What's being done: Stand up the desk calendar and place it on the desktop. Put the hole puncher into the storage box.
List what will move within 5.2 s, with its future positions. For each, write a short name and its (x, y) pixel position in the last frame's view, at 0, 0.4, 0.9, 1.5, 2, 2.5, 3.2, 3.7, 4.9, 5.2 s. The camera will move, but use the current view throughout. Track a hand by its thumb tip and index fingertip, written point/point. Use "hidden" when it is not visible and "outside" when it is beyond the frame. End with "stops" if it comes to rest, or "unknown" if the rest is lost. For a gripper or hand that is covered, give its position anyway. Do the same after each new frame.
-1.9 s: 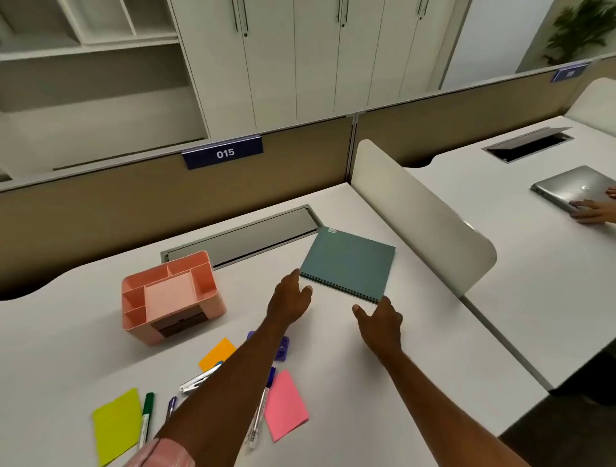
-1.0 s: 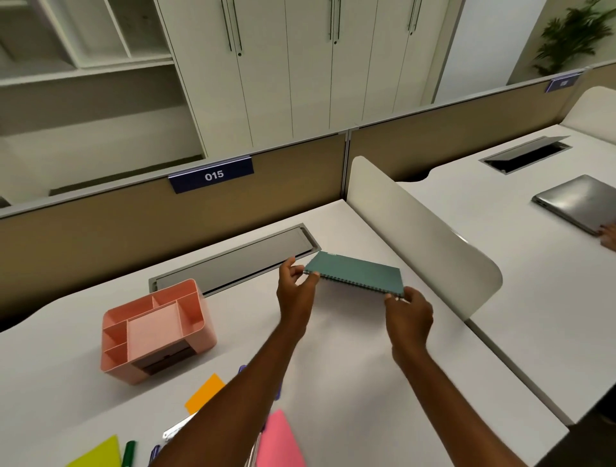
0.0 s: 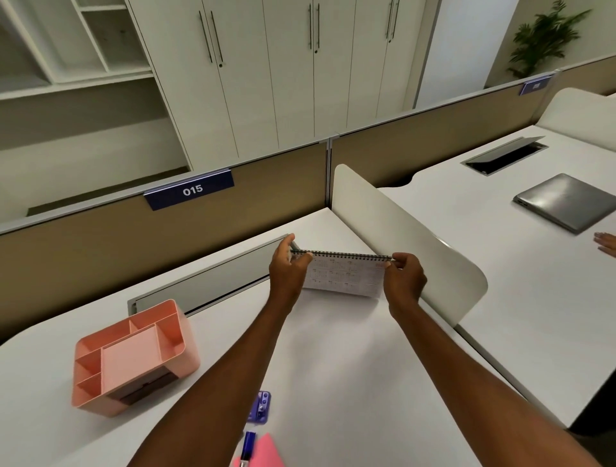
purple hole puncher: (256, 406) (256, 406) (256, 406) (256, 406) (256, 406) (256, 406) (256, 406) (256, 406) (198, 371) (161, 340)
left hand: (311, 254)/(298, 236) (303, 254)/(304, 266) (295, 242)/(293, 256) (292, 246)/(290, 250) (292, 308)/(297, 265) (293, 314)/(298, 273) (268, 328)/(261, 295) (251, 415)/(249, 380) (171, 437)/(170, 402) (162, 407)/(137, 369)
right hand: (390, 265)/(392, 257) (392, 262)/(392, 260) (389, 256)/(386, 260) (385, 260)/(385, 265) (359, 301)/(374, 289) (353, 315)/(363, 287) (378, 322)/(393, 297) (307, 399)/(317, 366) (191, 382)/(200, 348) (153, 356)/(156, 321)

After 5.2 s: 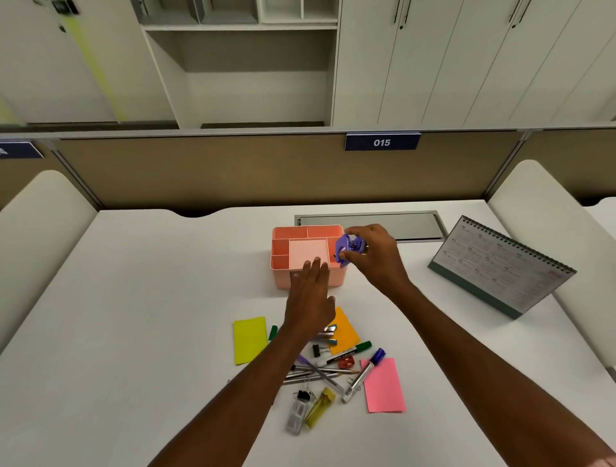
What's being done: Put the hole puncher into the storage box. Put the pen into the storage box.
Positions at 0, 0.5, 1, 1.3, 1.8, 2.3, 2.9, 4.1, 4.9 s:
purple hole puncher: (348, 248) (341, 244) (336, 255) stops
pen with purple cap: (320, 374) (320, 374) (320, 374) (320, 374) (320, 374) (320, 374) (310, 367) (345, 243) (330, 240)
orange and black pen with blue cap: (289, 361) (289, 361) (289, 361) (289, 361) (289, 361) (289, 361) (282, 366) hidden (291, 321)
left hand: (334, 295)/(323, 261) (324, 304)/(317, 262) (324, 305)/(317, 262) (323, 306)/(317, 262) (307, 299)/(309, 268) (294, 357)/(302, 349) (274, 373)/(277, 363) (297, 331)/(297, 321) (294, 322)/(295, 313)
right hand: (342, 256)/(350, 233) (338, 251)/(340, 230) (333, 268)/(333, 253) (333, 276)/(330, 254) (348, 275)/(345, 247) (354, 372)/(351, 362) (333, 382)/(329, 379) (355, 234)/(357, 229) (330, 228)/(333, 231)

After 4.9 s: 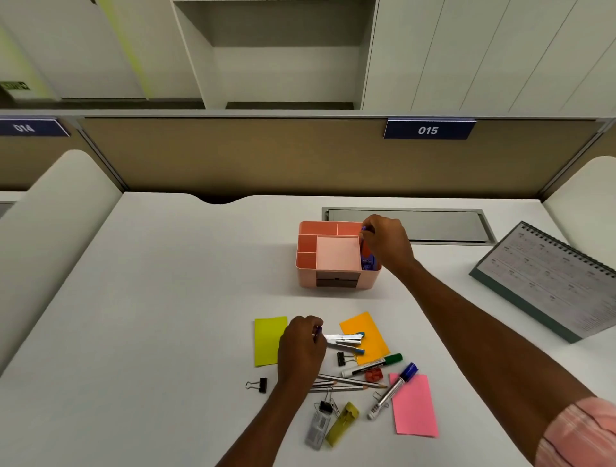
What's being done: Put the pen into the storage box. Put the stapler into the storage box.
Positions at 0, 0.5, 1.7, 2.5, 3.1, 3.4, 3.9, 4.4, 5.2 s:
orange and black pen with blue cap: (318, 331) (323, 315) (377, 235) (372, 241) stops
silver stapler: (345, 343) (345, 343) (345, 343) (345, 343) (345, 343) (345, 343) (347, 342) (351, 333) (340, 204)
left hand: (319, 329)/(321, 319) (328, 295)/(326, 280) (335, 306)/(328, 287) (340, 317)/(331, 305) (339, 318)/(330, 305) (326, 315)/(320, 302) (334, 342)/(341, 320) (333, 345)/(342, 329) (362, 299)/(351, 259)
right hand: (364, 227)/(366, 230) (370, 223)/(374, 219) (384, 219)/(387, 215) (378, 228)/(381, 226) (376, 231)/(378, 228) (377, 229)/(385, 219) (386, 275)/(391, 265) (363, 337)/(364, 314) (342, 201)/(338, 185)

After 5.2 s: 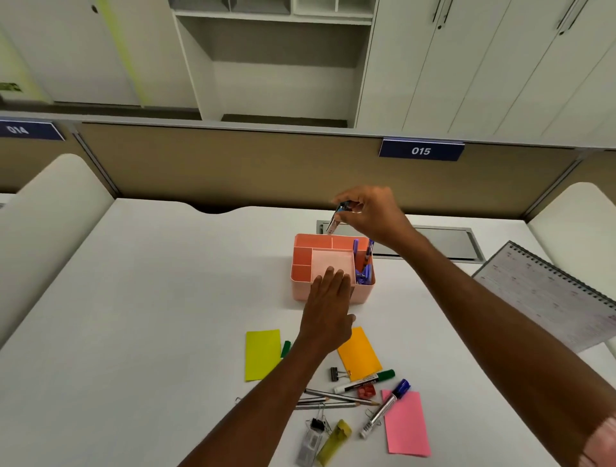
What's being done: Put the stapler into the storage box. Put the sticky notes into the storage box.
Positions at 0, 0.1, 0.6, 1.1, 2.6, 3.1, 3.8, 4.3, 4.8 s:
silver stapler: (337, 218) (330, 219) (328, 233) hidden (328, 242) stops
orange sticky notes: (359, 353) (359, 353) (359, 353) (359, 353) (359, 353) (350, 343) (358, 316) (360, 224) (357, 237)
left hand: (356, 313)/(346, 273) (353, 313)/(345, 273) (350, 316)/(344, 275) (347, 318)/(343, 275) (331, 326)/(334, 312) (338, 351)/(335, 336) (349, 300)/(345, 299) (343, 219)/(343, 214) (342, 226)/(342, 224)
right hand: (339, 215)/(336, 199) (332, 216)/(328, 204) (327, 241)/(320, 231) (326, 242)/(322, 239) (351, 341)/(362, 326) (342, 355)/(364, 328) (373, 304)/(371, 301) (379, 214)/(373, 214) (371, 228)/(368, 226)

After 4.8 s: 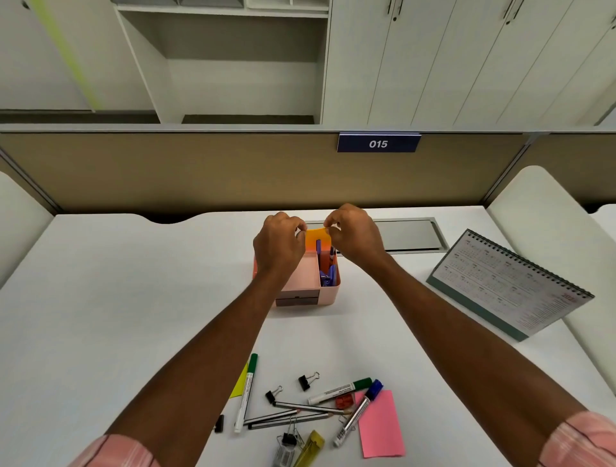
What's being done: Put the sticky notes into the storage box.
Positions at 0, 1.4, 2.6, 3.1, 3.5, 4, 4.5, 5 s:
yellow-green sticky notes: (240, 379) (240, 379) (243, 340) (297, 298) (313, 266) (315, 225) (318, 239) (315, 240)
left hand: (300, 229)/(301, 226) (282, 256)/(282, 247) (235, 339)/(234, 330) (312, 312)/(298, 286) (298, 251)/(304, 234) (301, 214)/(302, 211) (309, 227)/(307, 224) (303, 241)/(305, 236)
right hand: (332, 228)/(329, 226) (322, 254)/(325, 239) (277, 342)/(280, 333) (308, 286)/(305, 285) (324, 253)/(317, 249) (334, 213)/(324, 209) (332, 230)/(327, 229) (338, 231)/(329, 225)

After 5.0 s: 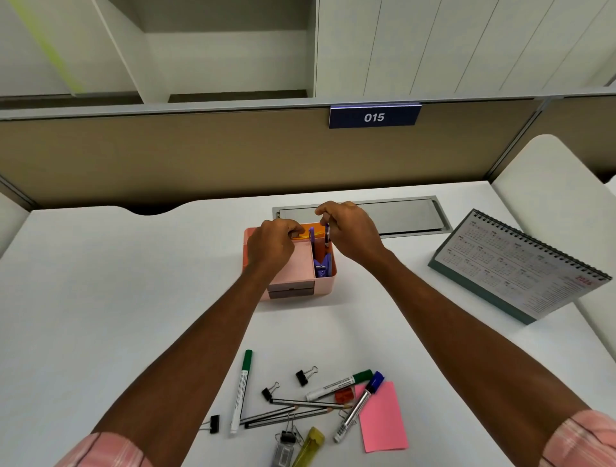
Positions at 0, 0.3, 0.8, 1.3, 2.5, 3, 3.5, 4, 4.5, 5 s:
pink sticky notes: (382, 418) (382, 418) (382, 418) (382, 418) (393, 425) (346, 347) (310, 232) (309, 224) (309, 230) (306, 231)
left hand: (295, 229)/(297, 223) (291, 232)/(295, 223) (315, 291)/(319, 283) (365, 420)/(367, 404) (382, 430)/(377, 406) (331, 351)/(329, 341) (285, 234)/(289, 222) (288, 216)/(289, 209) (301, 233)/(295, 229) (299, 237)/(295, 227)
right hand: (332, 218)/(322, 211) (339, 215)/(333, 209) (339, 273)/(335, 269) (363, 371)/(358, 359) (395, 413)/(384, 398) (355, 346)/(346, 333) (336, 226)/(330, 220) (333, 218)/(326, 217) (317, 239)/(317, 223) (326, 242)/(326, 233)

